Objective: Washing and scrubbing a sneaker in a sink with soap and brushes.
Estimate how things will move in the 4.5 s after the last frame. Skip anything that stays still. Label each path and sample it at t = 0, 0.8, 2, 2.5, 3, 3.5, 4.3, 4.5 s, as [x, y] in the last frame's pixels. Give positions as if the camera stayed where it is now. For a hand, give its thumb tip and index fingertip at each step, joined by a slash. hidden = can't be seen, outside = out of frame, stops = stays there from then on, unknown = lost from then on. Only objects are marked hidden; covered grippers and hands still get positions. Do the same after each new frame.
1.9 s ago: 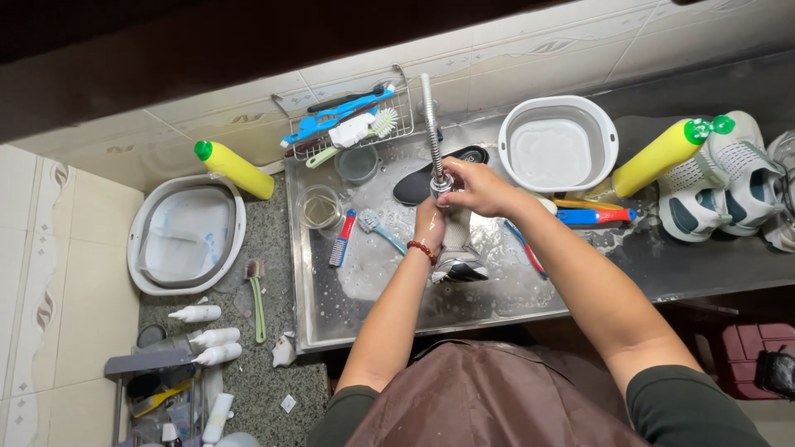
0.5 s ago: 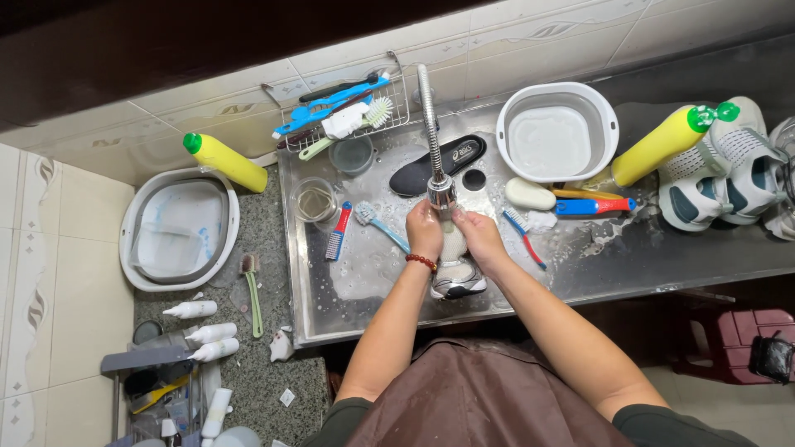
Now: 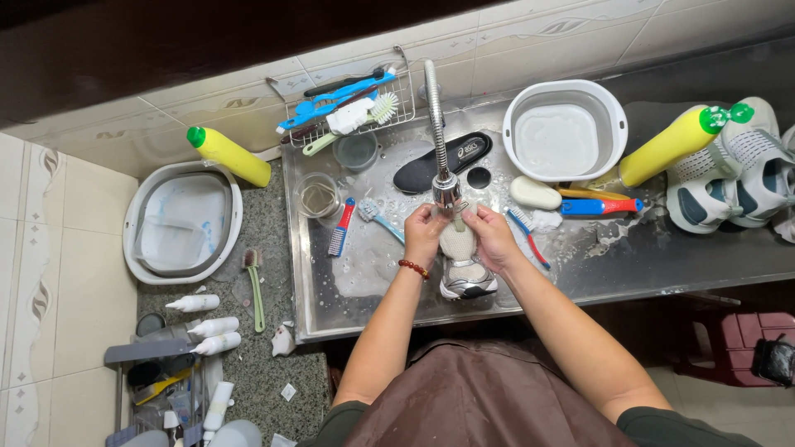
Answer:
white and silver sneaker with black stripes and olive tongue: [462, 255] [466, 230] [497, 233] [503, 228] [477, 230] [445, 234] [424, 238] [423, 242]
left hand: [449, 212]/[447, 210] [436, 221]/[438, 220] [440, 205]/[446, 196] [441, 202]/[447, 197] [426, 207]/[422, 206] [394, 220]/[394, 219] [359, 232]/[371, 232] [353, 229]/[366, 226]
right hand: [467, 213]/[457, 211] [487, 194]/[482, 191] [551, 216]/[541, 214] [554, 220]/[538, 222] [532, 224]/[520, 220] [491, 224]/[487, 218] [468, 218]/[460, 222] [472, 218]/[464, 209]

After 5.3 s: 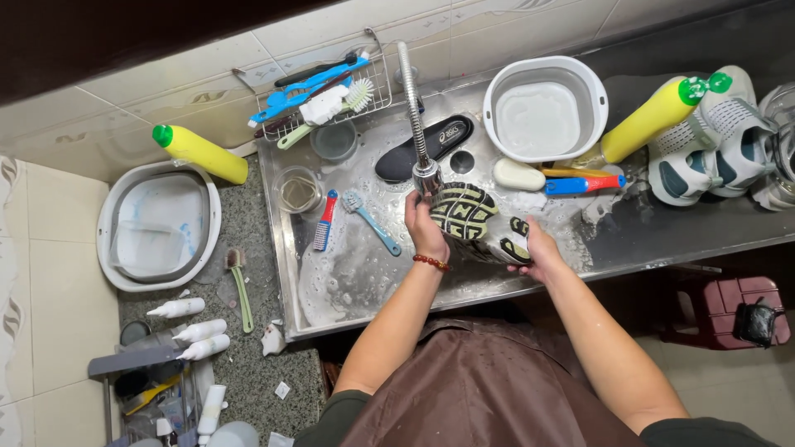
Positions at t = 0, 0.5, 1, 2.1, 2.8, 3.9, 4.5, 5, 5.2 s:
white and silver sneaker with black stripes and olive tongue: [479, 225] [471, 228] [440, 238] [422, 226] [421, 229] [419, 235] stops
left hand: [425, 199]/[428, 187] [415, 198]/[420, 184] [382, 207]/[384, 204] [357, 215]/[363, 201] [357, 219]/[363, 203] [358, 219]/[361, 208] [367, 212]/[371, 203] stops
right hand: [529, 215]/[511, 232] [519, 225]/[505, 243] [434, 194]/[441, 146] [450, 222]/[452, 206] [440, 229]/[448, 211] [435, 237]/[437, 229] [439, 240]/[442, 233] [451, 221]/[453, 222] [438, 235]/[434, 227]

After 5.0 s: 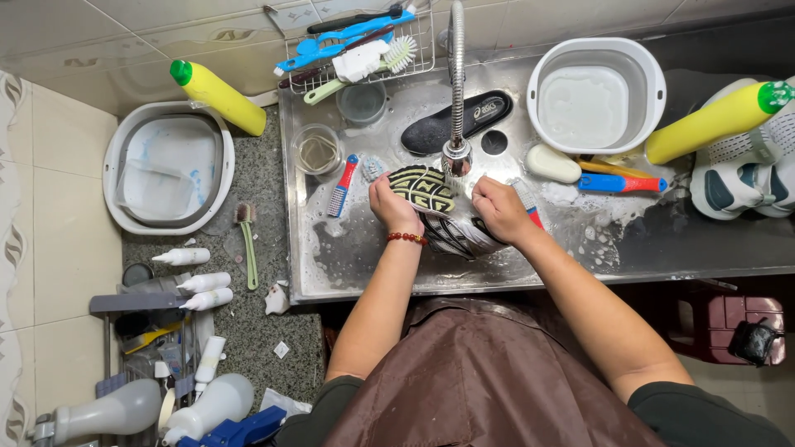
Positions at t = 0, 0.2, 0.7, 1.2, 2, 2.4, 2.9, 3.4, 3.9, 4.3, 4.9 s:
white and silver sneaker with black stripes and olive tongue: [447, 211] [446, 212] [450, 218] [461, 212] [507, 202] [508, 199] [515, 206] [526, 204] [508, 223] [507, 227] [501, 229]
left hand: [382, 180]/[388, 170] [381, 178]/[391, 171] [385, 181]/[398, 178] [393, 176]/[404, 173] [470, 177]/[429, 135] [454, 196]/[452, 186] [462, 190]/[465, 183] [456, 192]/[457, 176] [443, 185]/[454, 171] [469, 190]/[463, 183] [464, 189]/[455, 168]
right hand: [476, 198]/[478, 199] [463, 211]/[460, 202] [462, 209]/[461, 205] [490, 200]/[489, 193] [547, 202]/[532, 202] [552, 190]/[535, 191] [568, 199]/[547, 200] [581, 208]/[558, 207] [556, 228]/[524, 229] [556, 230]/[527, 232] [543, 233]/[511, 241]

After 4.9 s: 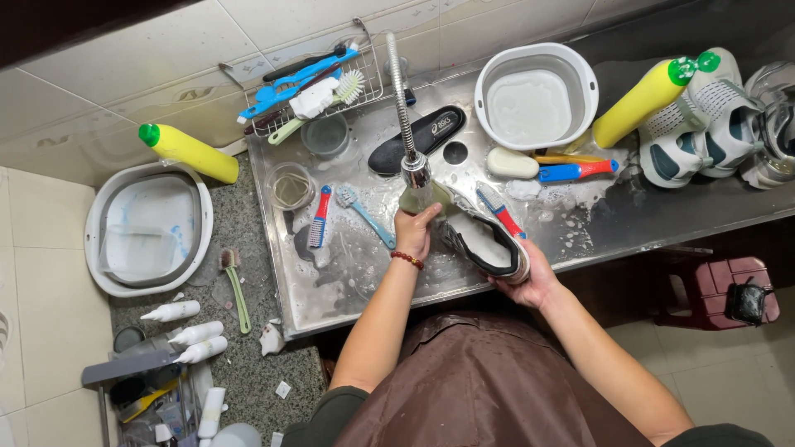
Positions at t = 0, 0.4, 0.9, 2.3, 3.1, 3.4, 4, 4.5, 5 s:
white and silver sneaker with black stripes and olive tongue: [478, 236] [475, 246] [474, 248] [470, 245] [475, 238] [476, 240] [462, 222] [435, 213] [410, 213]
left hand: [436, 205]/[425, 187] [421, 198]/[427, 184] [427, 192]/[428, 183] [428, 192]/[431, 186] [430, 189]/[427, 184] [407, 193]/[409, 192] [412, 199]/[414, 197] [391, 193]/[382, 187] [373, 195]/[362, 189]
right hand: [519, 234]/[491, 247] [510, 238]/[480, 261] [513, 242]/[481, 264] [507, 242]/[480, 265] [514, 234]/[496, 254] [515, 235]/[494, 257] [509, 212]/[485, 225] [488, 194]/[468, 217] [459, 191]/[439, 209]

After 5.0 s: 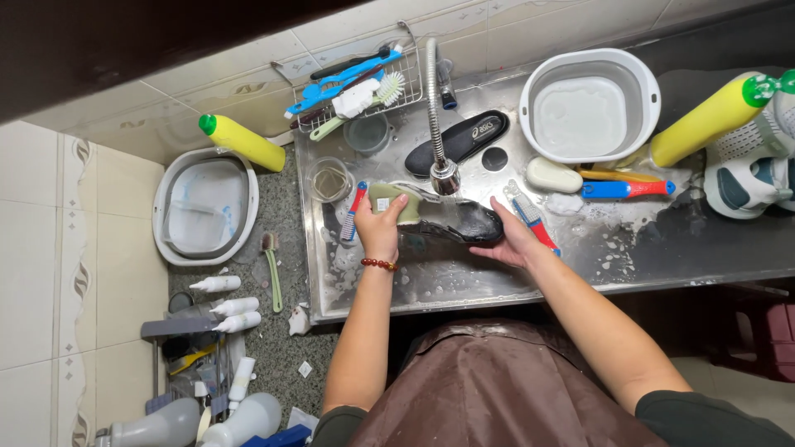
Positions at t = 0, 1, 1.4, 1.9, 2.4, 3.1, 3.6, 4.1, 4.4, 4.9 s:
white and silver sneaker with black stripes and olive tongue: [440, 216] [419, 204] [422, 181] [428, 179] [432, 178] [423, 186] [426, 189] [469, 197] [478, 189] [482, 179]
left hand: [403, 196]/[393, 189] [422, 193]/[368, 164] [435, 222]/[397, 183] [435, 222]/[411, 179] [436, 221]/[413, 177] [425, 219]/[400, 183] [410, 224]/[395, 183] [447, 217]/[444, 199] [450, 205]/[451, 198] [455, 198]/[453, 199]
right hand: [494, 198]/[472, 213] [449, 233]/[461, 234] [445, 228]/[459, 226] [438, 231]/[442, 232] [433, 232]/[432, 226] [450, 215]/[447, 219] [473, 177]/[464, 168] [467, 178]/[489, 150] [471, 172]/[502, 146] [471, 161]/[513, 136]

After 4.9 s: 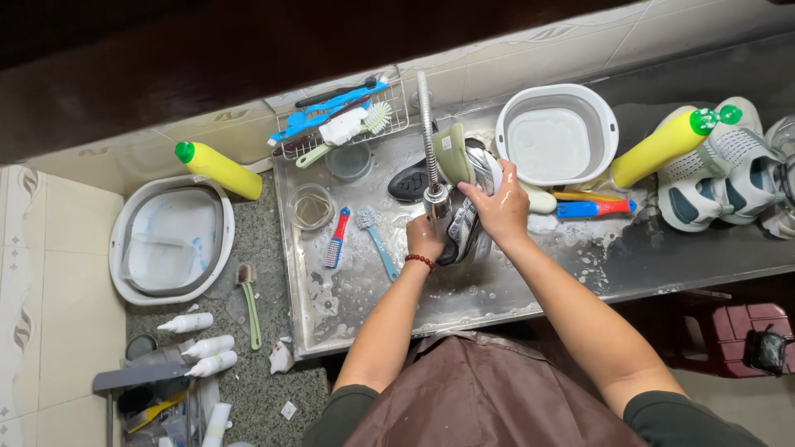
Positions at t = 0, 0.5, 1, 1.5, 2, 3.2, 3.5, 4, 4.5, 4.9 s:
white and silver sneaker with black stripes and olive tongue: [470, 202] [471, 219] [476, 208] [477, 213] [481, 230] [477, 226] [476, 225] [490, 227] stops
left hand: [442, 221]/[439, 223] [457, 230]/[455, 222] [456, 239]/[452, 227] [461, 232]/[453, 236] [463, 220]/[452, 237] [444, 220]/[443, 218] [459, 227]/[456, 219] [460, 213]/[458, 198] [430, 227]/[434, 205] [429, 234]/[438, 217]
right hand: [463, 184]/[499, 162] [468, 175]/[492, 163] [475, 172]/[494, 157] [475, 193]/[497, 174] [501, 182]/[518, 178] [471, 239]/[489, 215] [478, 251]/[489, 230] [477, 285]/[488, 270] [544, 221]/[549, 201] [548, 204]/[535, 196]

